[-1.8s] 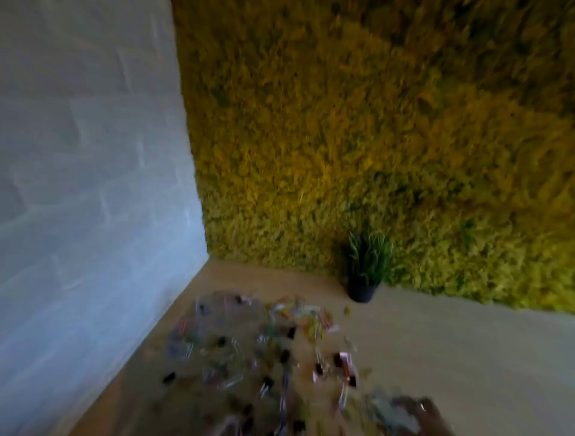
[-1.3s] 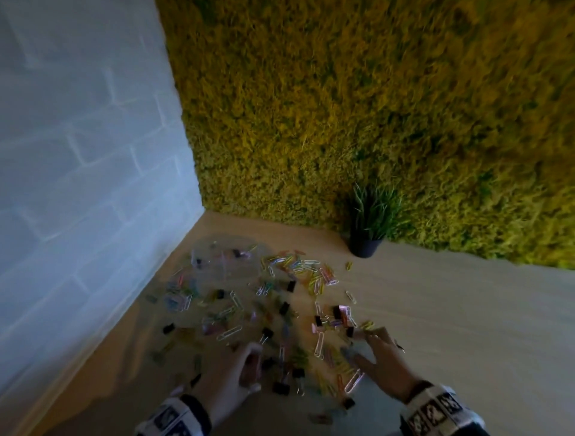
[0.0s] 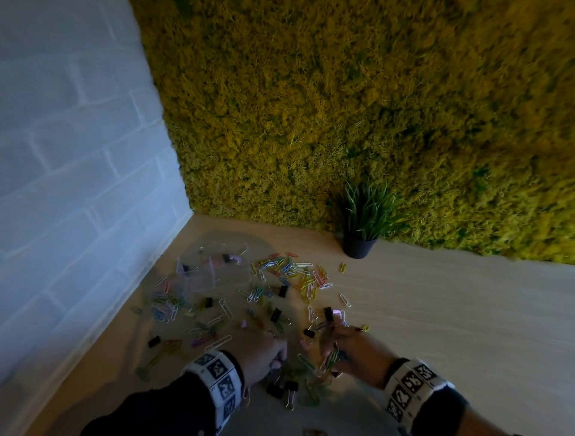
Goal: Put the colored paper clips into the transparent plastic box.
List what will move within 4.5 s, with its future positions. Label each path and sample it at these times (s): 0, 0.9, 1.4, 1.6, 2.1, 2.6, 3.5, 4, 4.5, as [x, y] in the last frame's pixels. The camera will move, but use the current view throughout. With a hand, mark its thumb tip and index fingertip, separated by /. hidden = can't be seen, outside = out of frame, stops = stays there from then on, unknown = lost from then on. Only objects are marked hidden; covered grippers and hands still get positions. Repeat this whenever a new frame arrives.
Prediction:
transparent plastic box: [209, 274] [209, 274] [209, 274] [209, 274] [209, 274] [209, 274] [209, 274] [221, 263] [181, 200]
left hand: [275, 354]/[282, 355] [269, 313]/[278, 310] [256, 277]/[258, 285] [265, 287]/[250, 281] [256, 288]/[256, 301] [219, 284]/[211, 296] [201, 233]/[210, 239] [220, 281]/[221, 242] [180, 216]/[169, 185]
right hand: [327, 364]/[320, 354] [331, 299]/[329, 300] [326, 253]/[318, 260] [315, 258]/[314, 256] [302, 297]/[298, 293] [289, 276]/[291, 274] [267, 222]/[259, 228] [268, 258]/[272, 250] [220, 264]/[224, 252]

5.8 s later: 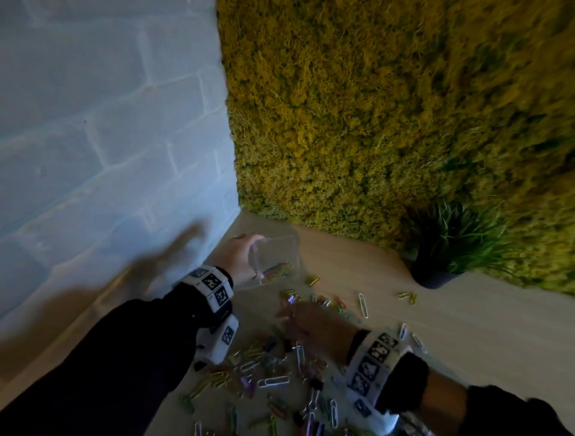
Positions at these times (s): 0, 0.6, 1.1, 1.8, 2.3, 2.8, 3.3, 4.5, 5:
transparent plastic box: [272, 261] [281, 278] stops
bunch of colored paper clips: hidden hidden [224, 337] [231, 327] [234, 291] [270, 254] [284, 276] stops
left hand: [263, 277]/[267, 239] [205, 313]/[221, 283] [230, 347]/[239, 324] [241, 323]/[242, 321] [244, 290]/[236, 294] [266, 255]/[275, 247] [263, 229]/[274, 248] [306, 334]/[328, 310] [332, 381]/[335, 346]
right hand: [283, 320]/[284, 323] [314, 301]/[311, 288] [310, 361]/[307, 320] [325, 326]/[321, 322] [284, 240]/[280, 239] [316, 240]/[310, 241] [387, 301]/[384, 288] [371, 339]/[365, 319] [352, 394]/[349, 342]

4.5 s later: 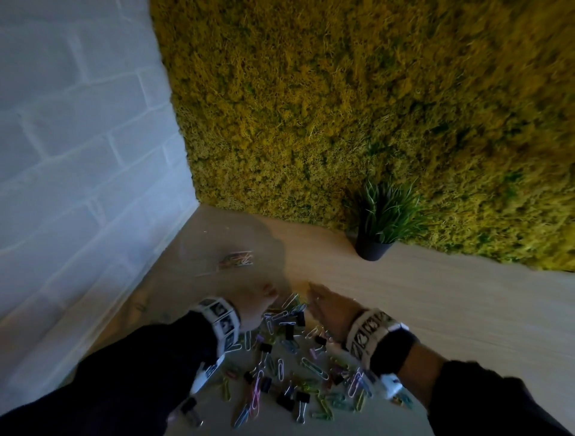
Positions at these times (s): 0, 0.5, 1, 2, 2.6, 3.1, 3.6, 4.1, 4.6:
transparent plastic box: [220, 251] [220, 251] [220, 251] [220, 251] [220, 251] [220, 251] [213, 244] [232, 251] [225, 254]
small bunch of yellowish paper clips: hidden hidden hidden hidden hidden [229, 274] [222, 255] [232, 262] [232, 262]
left hand: [257, 306]/[278, 285] [279, 342]/[284, 315] [267, 327]/[271, 323] [280, 320]/[273, 314] [284, 329]/[276, 325] [229, 272]/[230, 286] [216, 246]/[222, 251] [222, 238]/[224, 238] [221, 225]/[229, 238]
right hand: [317, 306]/[314, 291] [298, 352]/[298, 311] [312, 322]/[306, 317] [299, 323]/[290, 301] [314, 321]/[310, 310] [247, 228]/[245, 219] [241, 229]/[240, 215] [245, 258]/[245, 236] [248, 259]/[251, 229]

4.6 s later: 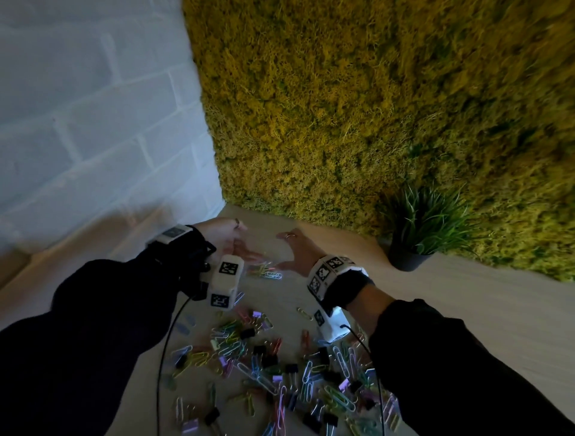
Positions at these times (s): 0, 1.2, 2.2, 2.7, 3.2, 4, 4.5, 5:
bunch of pastel paper clips: hidden hidden hidden hidden hidden hidden [253, 272] [252, 292]
left hand: [248, 229]/[256, 243] [200, 413]/[199, 350] [211, 332]/[211, 347] [192, 315]/[191, 318] [194, 303]/[182, 323] [220, 323]/[228, 322] [189, 300]/[174, 315] [191, 289]/[174, 317]
right hand: [274, 265]/[278, 233] [381, 355]/[392, 348] [248, 338]/[249, 333] [250, 317]/[250, 316] [256, 325]/[265, 335] [258, 287]/[265, 306] [248, 264]/[253, 283] [246, 304]/[255, 302]

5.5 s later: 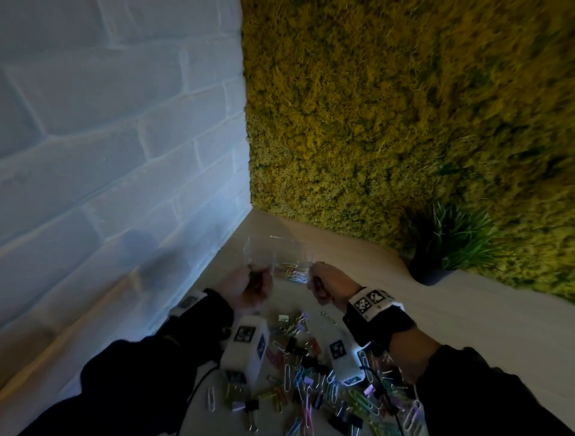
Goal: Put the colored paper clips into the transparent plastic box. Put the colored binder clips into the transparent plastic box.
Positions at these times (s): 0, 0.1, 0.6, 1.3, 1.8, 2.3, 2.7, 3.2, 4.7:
transparent plastic box: [277, 259] [277, 259] [277, 259] [285, 273] [289, 276] stops
bunch of pastel paper clips: [314, 281] [327, 278] [319, 261] [303, 280] stops
black binder clip: hidden hidden hidden hidden hidden hidden [346, 367] [366, 346] [361, 341]
left hand: [270, 270]/[272, 269] [276, 253]/[290, 252] [272, 232]/[268, 212] [269, 280]/[267, 238] [268, 331]/[262, 292] [279, 383]/[281, 332] [277, 345]/[278, 355] [268, 331]/[270, 332] [277, 322]/[286, 336]
right hand: [309, 268]/[316, 282] [323, 269]/[325, 275] [319, 255]/[322, 253] [318, 247]/[312, 248] [313, 326]/[316, 309] [333, 400]/[329, 353] [331, 378]/[331, 360] [339, 345]/[350, 348] [358, 321]/[360, 319]

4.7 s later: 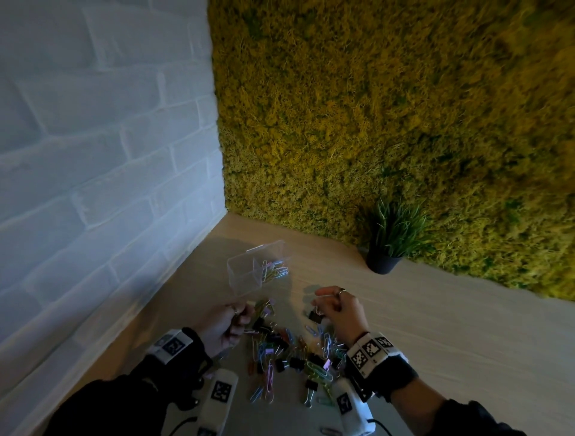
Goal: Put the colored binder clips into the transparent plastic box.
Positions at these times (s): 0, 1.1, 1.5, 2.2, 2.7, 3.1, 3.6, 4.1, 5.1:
black binder clip: [316, 316] [296, 315] [296, 312] [286, 320] [210, 304] hidden hidden hidden [239, 273]
left hand: [244, 303]/[250, 312] [302, 317]/[302, 319] [301, 313]/[303, 314] [295, 324]/[296, 320] [218, 308]/[221, 303] [262, 305]/[265, 296] [267, 307]/[266, 307] [246, 303]/[248, 305] [248, 265]/[243, 263]
right hand: [315, 300]/[315, 296] [318, 298]/[318, 292] [320, 302]/[309, 304] [305, 306]/[302, 322] [357, 297]/[358, 303] [348, 321]/[362, 324] [340, 326]/[346, 320] [345, 302]/[348, 303] [300, 274]/[307, 288]

